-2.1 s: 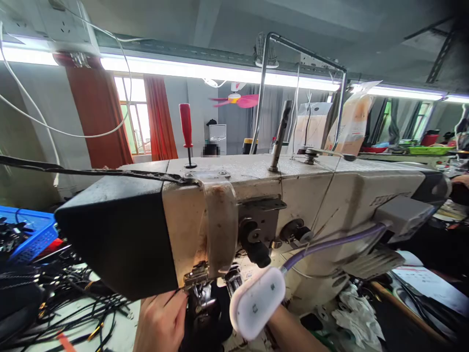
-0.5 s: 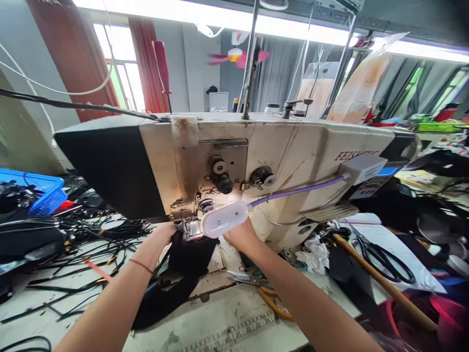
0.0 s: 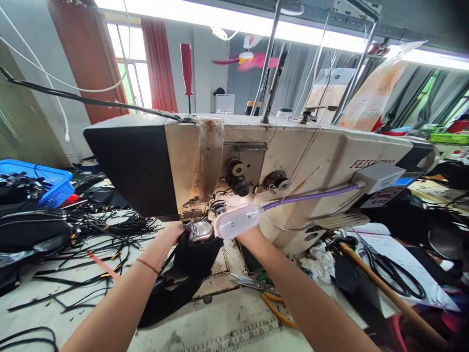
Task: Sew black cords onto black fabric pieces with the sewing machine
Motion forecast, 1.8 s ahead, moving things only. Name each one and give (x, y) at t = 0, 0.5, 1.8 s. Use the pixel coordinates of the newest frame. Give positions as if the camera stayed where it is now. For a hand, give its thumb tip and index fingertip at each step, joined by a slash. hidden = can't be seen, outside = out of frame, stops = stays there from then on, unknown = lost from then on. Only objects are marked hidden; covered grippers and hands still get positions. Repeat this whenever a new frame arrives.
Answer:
black fabric piece: (177, 274) (160, 282) (186, 255)

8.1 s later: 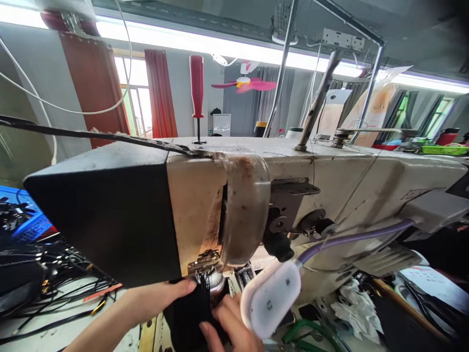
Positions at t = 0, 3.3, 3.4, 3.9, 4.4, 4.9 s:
short black cord: hidden hidden hidden (164, 276) (155, 310) (178, 289)

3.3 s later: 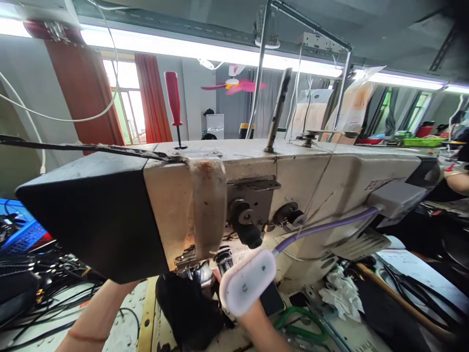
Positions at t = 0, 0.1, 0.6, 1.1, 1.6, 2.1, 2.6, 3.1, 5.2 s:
short black cord: hidden hidden (159, 275) (149, 306) (172, 286) (174, 282) (170, 281) (172, 282) hidden

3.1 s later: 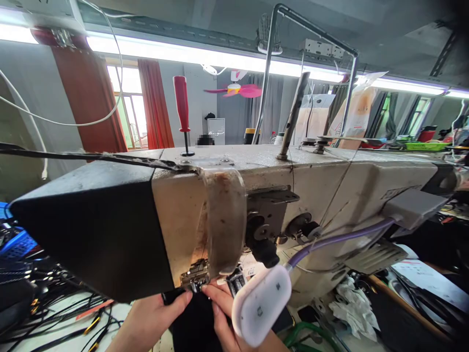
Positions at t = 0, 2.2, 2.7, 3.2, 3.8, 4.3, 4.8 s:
short black cord: hidden hidden (146, 282) (146, 303) (174, 294) (178, 296) (175, 293)

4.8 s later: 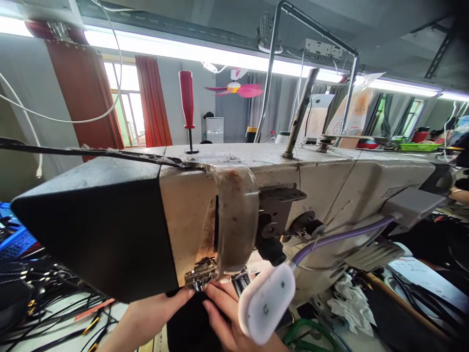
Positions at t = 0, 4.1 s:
left hand: (188, 290)/(182, 298) (169, 253)/(170, 253)
right hand: (211, 309)/(202, 288) (237, 295)/(232, 280)

